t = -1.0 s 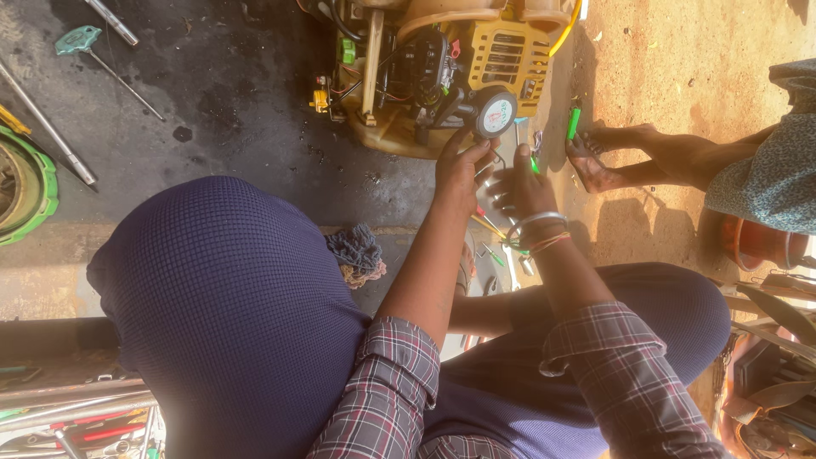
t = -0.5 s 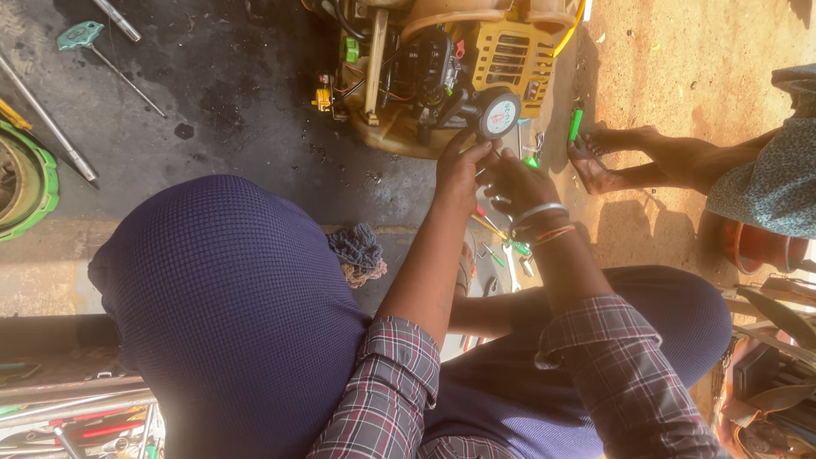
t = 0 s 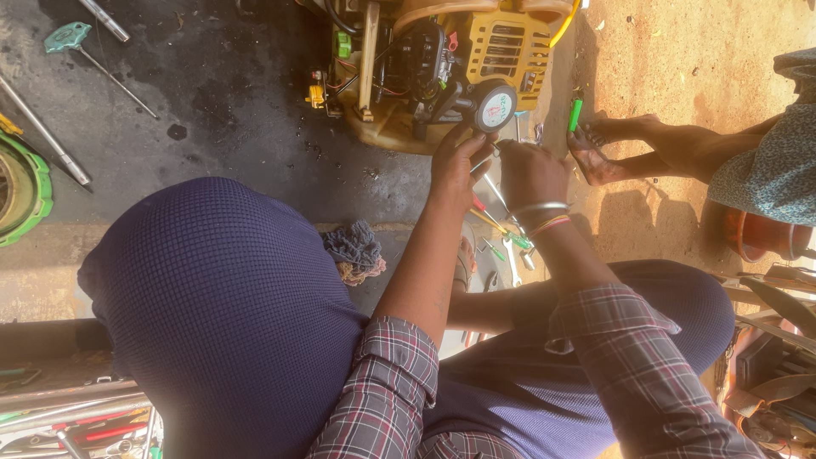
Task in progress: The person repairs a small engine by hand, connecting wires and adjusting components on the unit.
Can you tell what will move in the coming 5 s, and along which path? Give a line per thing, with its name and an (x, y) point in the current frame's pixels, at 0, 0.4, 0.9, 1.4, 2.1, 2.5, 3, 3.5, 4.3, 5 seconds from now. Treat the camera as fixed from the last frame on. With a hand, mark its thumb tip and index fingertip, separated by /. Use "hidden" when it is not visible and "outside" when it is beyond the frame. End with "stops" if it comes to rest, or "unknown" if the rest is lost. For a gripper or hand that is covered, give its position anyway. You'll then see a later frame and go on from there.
left hand: (482, 136)/(475, 119) (483, 139)/(469, 118) (481, 136)/(474, 121) (479, 137)/(474, 120) (485, 141)/(476, 120) (477, 144)/(476, 126) (477, 145)/(471, 129) (473, 143)/(466, 125) (462, 134)/(461, 115) (438, 141)/(439, 133)
right hand: (509, 162)/(507, 160) (503, 163)/(489, 139) (493, 160)/(505, 149) (491, 167)/(486, 162) (497, 154)/(483, 158) (495, 152)/(482, 158) (492, 176)/(502, 178) (501, 174)/(497, 162) (488, 160)/(495, 145) (467, 141)/(452, 168)

